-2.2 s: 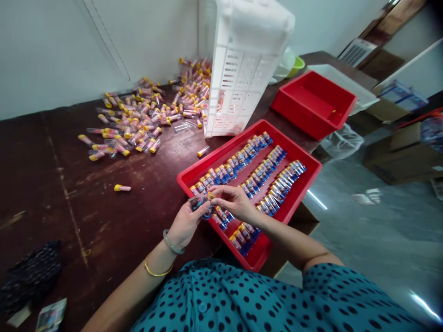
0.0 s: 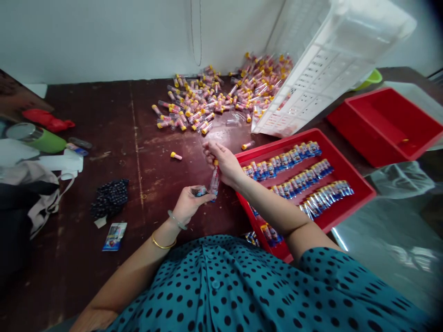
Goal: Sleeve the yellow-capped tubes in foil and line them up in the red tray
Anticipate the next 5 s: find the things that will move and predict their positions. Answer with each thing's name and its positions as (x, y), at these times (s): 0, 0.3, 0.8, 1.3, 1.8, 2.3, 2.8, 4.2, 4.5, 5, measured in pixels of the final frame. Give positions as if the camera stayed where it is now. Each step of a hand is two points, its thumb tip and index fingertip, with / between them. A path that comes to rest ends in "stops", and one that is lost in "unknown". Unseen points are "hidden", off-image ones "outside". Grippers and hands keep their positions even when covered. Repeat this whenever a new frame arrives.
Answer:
stack of blue foil sleeves: (200, 192) (204, 193) (216, 194) (227, 195) (229, 195) (238, 199) (207, 188) (160, 180) (164, 178) (185, 191)
yellow-capped pink tube: (215, 175) (214, 188) (227, 195) (237, 198) (264, 198) (253, 201) (256, 202) hidden hidden hidden
yellow-capped pink tube: hidden hidden hidden hidden hidden hidden hidden (196, 133) (184, 171) (200, 176)
yellow-capped pink tube: (247, 145) (247, 145) (247, 145) (247, 145) (247, 145) (247, 145) (247, 145) hidden (200, 165) (221, 165)
left hand: (217, 196)/(211, 197) (217, 195)/(216, 194) (230, 197)/(230, 196) (241, 199)/(241, 197) (242, 198)/(243, 195) (253, 206)/(252, 202) (217, 187)/(220, 186) (168, 174)/(170, 175) (177, 176)/(174, 176) (197, 192)/(196, 193)
right hand: (208, 139)/(205, 147) (210, 161)/(207, 166) (229, 195)/(228, 189) (239, 196)/(237, 193) (268, 189)/(264, 192) (256, 199)/(253, 195) (257, 197)/(256, 190) (199, 137)/(194, 131) (190, 169)/(192, 169) (206, 173)/(204, 171)

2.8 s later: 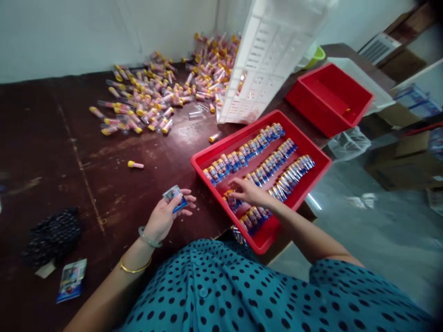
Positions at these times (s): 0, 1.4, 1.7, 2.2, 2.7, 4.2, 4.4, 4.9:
stack of blue foil sleeves: (174, 198) (113, 203) (116, 201) (148, 208) (157, 210) (203, 206) (206, 203) (211, 202)
yellow-capped pink tube: hidden (152, 137) (140, 187) (155, 192) (167, 199) (234, 202) (233, 204) hidden
yellow-capped pink tube: (215, 137) hidden (164, 173) (185, 170) (197, 168) (244, 186) (246, 181) (236, 196)
left hand: (185, 195)/(190, 192) (122, 195)/(128, 194) (131, 195)/(131, 195) (162, 207)/(163, 207) (177, 209)/(173, 210) (212, 205)/(215, 205) (223, 206)/(219, 203) (230, 204)/(224, 203)
right hand: (231, 193)/(231, 186) (158, 141)/(152, 135) (150, 182)/(153, 181) (166, 185)/(164, 182) (177, 182)/(178, 177) (239, 187)/(241, 186) (232, 188)/(233, 188) (227, 204)/(229, 204)

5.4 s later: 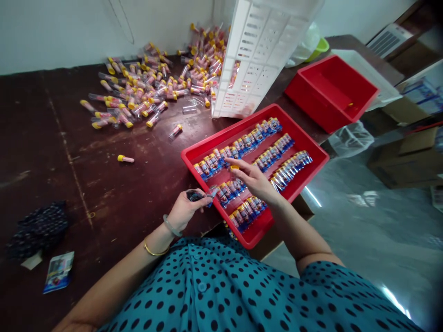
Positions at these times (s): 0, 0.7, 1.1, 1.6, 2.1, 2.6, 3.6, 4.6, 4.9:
stack of blue foil sleeves: (197, 196) (207, 194) (207, 194) (207, 194) (182, 193) (137, 198) (96, 199) (139, 195) (148, 192)
yellow-capped pink tube: (234, 168) (226, 182) (222, 196) (222, 198) (236, 187) hidden hidden hidden hidden
yellow-capped pink tube: (176, 131) (176, 131) (176, 131) (176, 131) (176, 131) (176, 131) (170, 122) (179, 160) (183, 164)
left hand: (213, 199)/(208, 199) (222, 201)/(218, 197) (223, 196)/(224, 192) (224, 197)/(223, 192) (191, 188)/(195, 186) (150, 189)/(156, 189) (110, 196)/(117, 191) (159, 194)/(155, 197) (169, 193)/(163, 196)
right hand: (233, 171)/(224, 164) (230, 177)/(232, 173) (225, 197)/(226, 190) (223, 200)/(223, 194) (232, 183)/(231, 174) (190, 132)/(186, 131) (151, 123)/(152, 123) (165, 156)/(166, 155) (168, 150)/(170, 148)

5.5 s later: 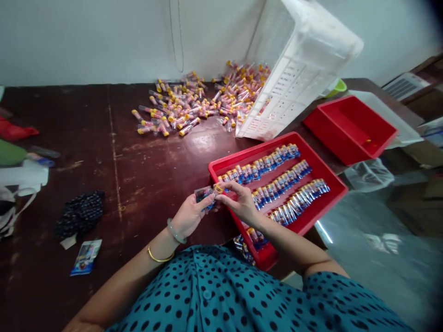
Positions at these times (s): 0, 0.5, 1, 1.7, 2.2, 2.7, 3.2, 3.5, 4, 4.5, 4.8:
stack of blue foil sleeves: (204, 196) (212, 192) (193, 196) (154, 190) (179, 199) (194, 200) (205, 199) (208, 201) (213, 203) (224, 203) (228, 202)
yellow-capped pink tube: (217, 195) (244, 177) hidden hidden hidden hidden hidden hidden hidden hidden hidden
yellow-capped pink tube: (189, 127) (189, 127) (189, 127) (183, 157) (194, 177) (218, 184) (224, 187) (232, 183) (231, 194) (231, 207) (234, 207)
left hand: (217, 196)/(219, 193) (222, 190)/(225, 191) (204, 191)/(204, 193) (163, 185)/(166, 187) (191, 198)/(190, 201) (210, 203)/(205, 205) (220, 205)/(213, 204) (222, 208)/(215, 206) (228, 210)/(220, 209) (238, 205)/(237, 206) (243, 205)/(241, 205)
right hand: (217, 197)/(218, 190) (254, 176)/(253, 174) (240, 169)/(239, 164) (176, 159)/(174, 161) (196, 177)/(192, 176) (226, 175)/(221, 170) (233, 183)/(229, 174) (244, 173)/(244, 171) (240, 186)/(241, 186) (237, 207)/(238, 200) (240, 207)/(241, 202)

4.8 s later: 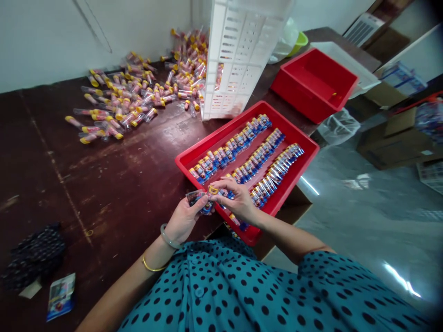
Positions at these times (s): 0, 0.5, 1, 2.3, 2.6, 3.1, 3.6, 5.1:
stack of blue foil sleeves: (197, 198) (183, 198) (135, 203) (125, 204) (139, 207) (158, 207) (170, 201) (198, 194)
yellow-capped pink tube: (211, 197) (235, 173) hidden hidden hidden hidden hidden hidden
yellow-capped pink tube: hidden hidden hidden (144, 178) (149, 189) (180, 180) (186, 186) hidden
yellow-capped pink tube: hidden hidden hidden (154, 174) (167, 185) (197, 173) (207, 169) (243, 159)
left hand: (211, 197)/(212, 196) (196, 195)/(198, 189) (143, 194)/(154, 196) (131, 196)/(137, 195) (154, 201)/(158, 204) (178, 207)/(172, 208) (187, 201)/(186, 197) (211, 190)/(211, 193)
right hand: (210, 199)/(211, 193) (238, 171)/(236, 161) (138, 127)/(128, 125) (149, 182)/(149, 185) (154, 190)/(152, 190) (186, 168)/(185, 166) (190, 179)/(190, 173) (231, 161)/(233, 165)

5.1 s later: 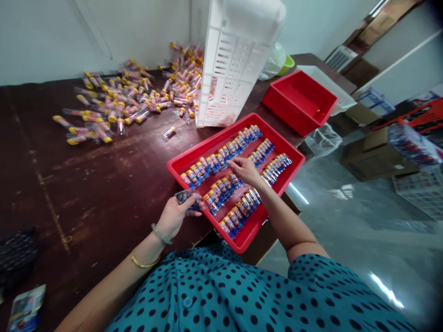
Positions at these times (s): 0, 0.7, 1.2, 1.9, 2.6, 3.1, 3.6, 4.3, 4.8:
stack of blue foil sleeves: (188, 199) (180, 198) (181, 200) (193, 199) (176, 204) (119, 200) (93, 208) (130, 214) (146, 212)
yellow-capped pink tube: (233, 166) (206, 181) (199, 186) (205, 199) (239, 168) hidden hidden hidden hidden
yellow-capped pink tube: (169, 133) (169, 133) (169, 133) (169, 133) (169, 133) (163, 135) (135, 163) (151, 189) (178, 185)
left hand: (201, 195)/(200, 198) (200, 202)/(191, 202) (200, 203)/(194, 202) (206, 197)/(210, 193) (189, 200)/(192, 201) (126, 196)/(134, 196) (102, 201)/(111, 205) (143, 209)/(148, 209) (168, 213)/(162, 216)
right hand: (222, 168)/(224, 172) (210, 168)/(210, 162) (201, 173)/(203, 169) (205, 200)/(207, 194) (238, 166)/(238, 157) (158, 136)/(154, 134) (122, 170)/(125, 171) (144, 195)/(145, 194) (180, 175)/(174, 171)

